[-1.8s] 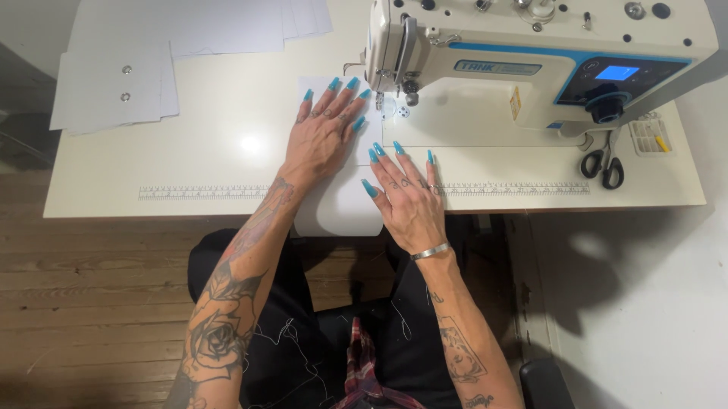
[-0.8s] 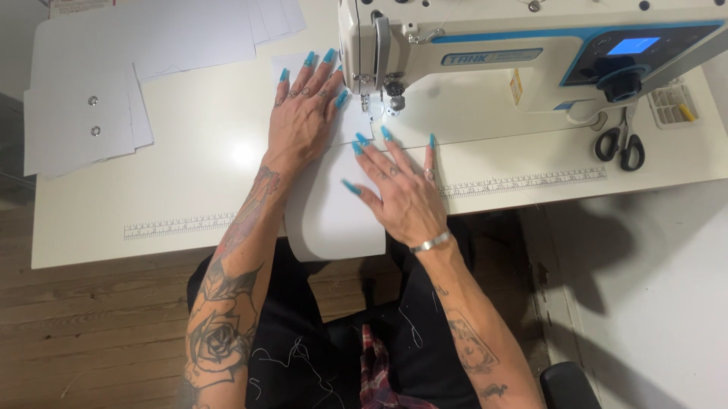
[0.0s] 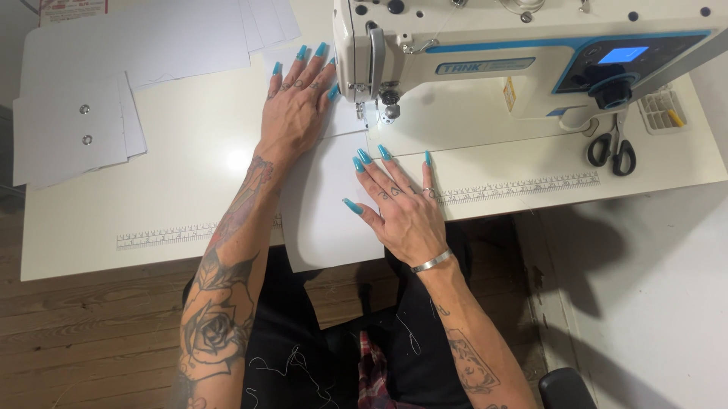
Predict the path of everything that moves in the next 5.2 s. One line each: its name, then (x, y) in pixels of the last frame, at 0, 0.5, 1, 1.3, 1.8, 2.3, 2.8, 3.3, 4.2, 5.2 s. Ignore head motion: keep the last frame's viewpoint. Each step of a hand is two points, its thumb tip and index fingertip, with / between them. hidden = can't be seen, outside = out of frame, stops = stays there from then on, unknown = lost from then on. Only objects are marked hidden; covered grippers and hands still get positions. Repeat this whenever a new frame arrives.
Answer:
white fabric piece with two eyelets: (324, 153) (322, 147) (324, 140) (325, 139) (329, 138) (331, 134) (325, 138) (324, 139) (256, 213) (237, 225)
left hand: (328, 91)/(333, 61) (325, 83)/(333, 54) (332, 74)/(336, 44) (331, 72)/(335, 45) (330, 74)/(332, 45) (334, 71)/(334, 40) (332, 70)/(333, 42) (329, 70)/(330, 34) (260, 180)/(249, 136) unknown
right hand: (353, 205)/(358, 169) (352, 207)/(355, 169) (540, 148)/(552, 123) (539, 138)/(561, 115) (539, 141)/(563, 116) (533, 143)/(570, 121) (513, 172)/(540, 146) (353, 240)/(359, 194) (383, 221)/(385, 193) (615, 172)/(638, 191)

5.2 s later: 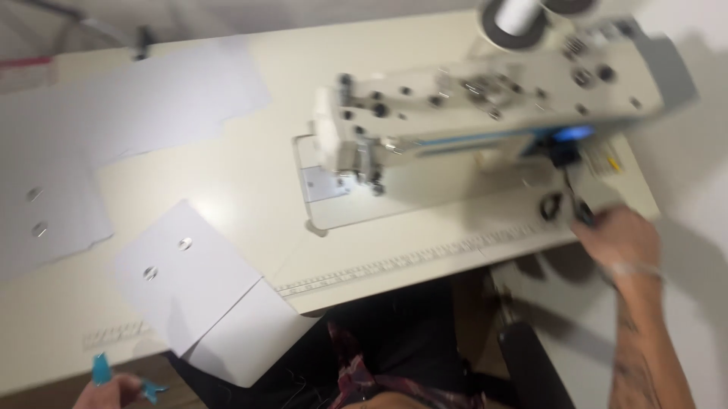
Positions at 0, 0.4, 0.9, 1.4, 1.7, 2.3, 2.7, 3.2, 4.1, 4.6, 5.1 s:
white fabric piece with two eyelets: (216, 298) (205, 298) (227, 308) (206, 320) (201, 323) (205, 327) (206, 325) outside outside (526, 308) (485, 302)
black-handled scissors: (569, 195) (565, 187) (564, 215) (475, 277) (367, 324) (299, 312) (303, 311) (504, 261) (511, 213) (525, 208) (525, 208)
right hand: (572, 220)/(592, 233) (553, 212)/(577, 217) (565, 227)/(590, 233) (480, 313)/(461, 299) (360, 360)/(372, 375) (268, 343)/(302, 363) (276, 350)/(307, 359) (518, 295)/(520, 283) (529, 295)/(502, 256) (650, 331)/(625, 307) unknown

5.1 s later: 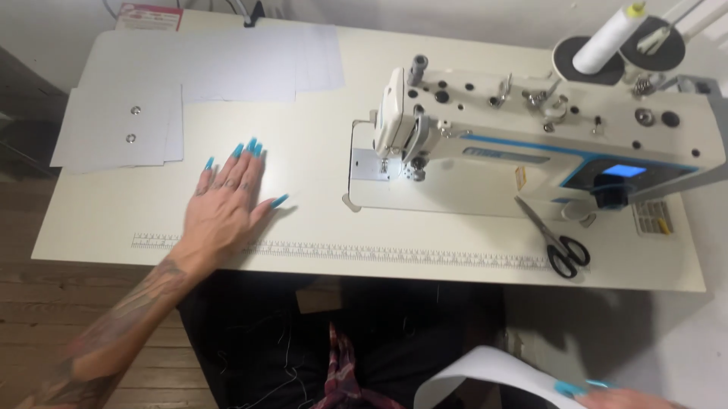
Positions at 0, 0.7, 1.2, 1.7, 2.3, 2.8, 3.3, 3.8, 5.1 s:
white fabric piece with two eyelets: (496, 336) (395, 271) (344, 246) (325, 233) (322, 214) (346, 166) (339, 153) stops
left hand: (283, 203)/(272, 159) (339, 276)/(358, 224) (296, 186)/(314, 151) (354, 186)/(365, 154) (351, 257)/(347, 217) (359, 199)/(355, 161) (362, 205)/(362, 167) (357, 215)/(360, 174) (355, 215)/(362, 176)

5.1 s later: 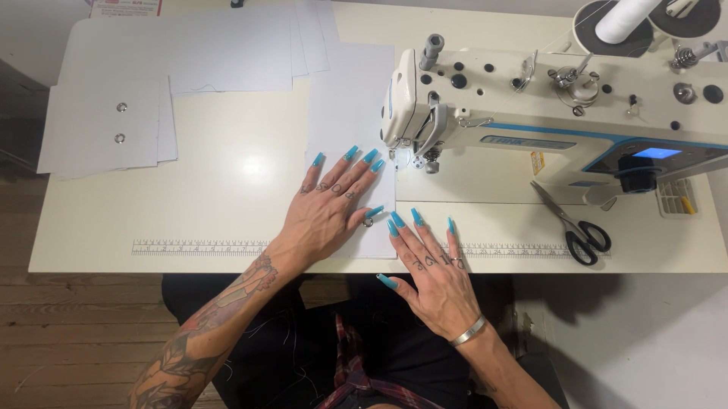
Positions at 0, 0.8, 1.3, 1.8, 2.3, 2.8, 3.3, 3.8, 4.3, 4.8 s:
white fabric piece with two eyelets: (351, 148) (351, 147) (350, 146) (352, 144) (354, 146) (345, 153) (338, 182) (335, 186) (342, 172) (342, 156)
left hand: (370, 209)/(375, 168) (370, 209)/(374, 166) (369, 209)/(374, 166) (369, 210)/(375, 168) (378, 237)/(392, 196) (365, 228)/(369, 187) (359, 239)/(362, 197) (358, 248)/(360, 203) (360, 237)/(363, 195) (361, 217)/(364, 175)
right hand: (384, 281)/(391, 234) (385, 279)/(391, 233) (385, 277)/(391, 232) (387, 280)/(392, 232) (419, 265)/(416, 226) (374, 307)/(377, 258) (353, 320)/(374, 269) (352, 314)/(375, 269) (358, 306)/(378, 264) (355, 292)/(378, 248)

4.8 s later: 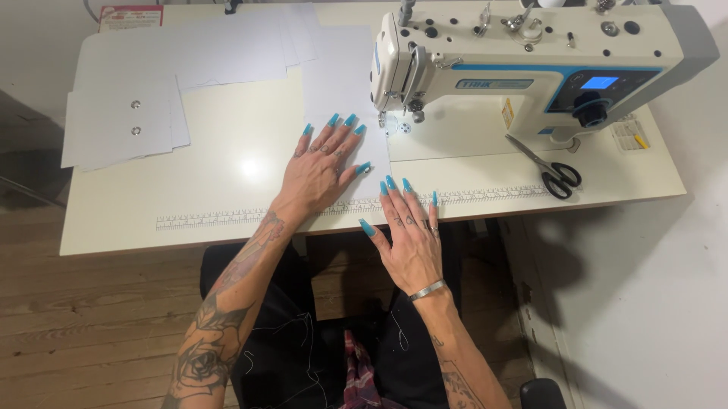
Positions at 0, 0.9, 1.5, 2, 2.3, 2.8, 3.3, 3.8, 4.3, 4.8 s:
white fabric piece with two eyelets: (342, 110) (344, 82) (347, 61) (340, 55) (334, 56) (329, 48) (331, 42) (337, 49) (317, 109) (280, 152)
black-handled scissors: (547, 168) (547, 168) (547, 168) (547, 168) (547, 168) (547, 168) (547, 168) (546, 167) (555, 179) (544, 184)
left hand: (364, 162)/(362, 130) (368, 133)/(363, 103) (361, 114)/(359, 80) (357, 99)/(356, 67) (354, 93)/(354, 60) (351, 82)/(356, 55) (364, 108)/(369, 83) (364, 106)/(371, 85) (373, 176)/(357, 122) (349, 249)/(340, 182)
right hand: (367, 227)/(382, 190) (367, 199)/(381, 168) (367, 221)/(388, 178) (369, 220)/(387, 179) (365, 221)/(382, 179) (369, 227)/(383, 185) (387, 232)/(394, 200) (558, 189)/(563, 163) (562, 194)/(572, 173) (567, 184)/(570, 177)

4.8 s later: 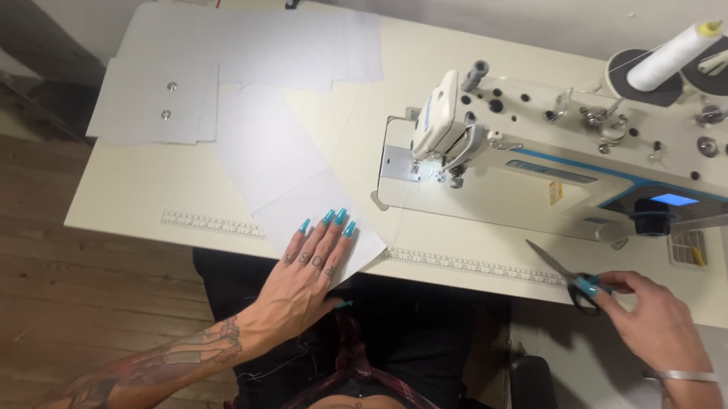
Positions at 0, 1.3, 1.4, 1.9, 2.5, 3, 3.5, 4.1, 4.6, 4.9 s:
white fabric piece with two eyelets: (296, 184) (279, 185) (280, 179) (274, 186) (277, 189) (277, 193) (242, 211) (234, 213) stops
black-handled scissors: (572, 279) (551, 272) (550, 268) (500, 268) (362, 235) (386, 254) (340, 251) (294, 232) (296, 228) (313, 226)
left hand: (341, 300)/(349, 235) (305, 251)/(314, 231) (302, 249)/(310, 230) (294, 250)/(306, 235) (282, 248)/(299, 245) (255, 252)/(270, 230) (177, 236)/(195, 219) (164, 240)/(179, 232) stops
right hand: (599, 295)/(604, 287) (579, 298)/(569, 275) (582, 302)/(571, 275) (497, 296)/(499, 279) (348, 249)/(370, 260) (378, 265)/(392, 281) (326, 285)/(357, 269) (295, 265)/(325, 249) (291, 263)/(326, 251) (325, 261)/(348, 243)

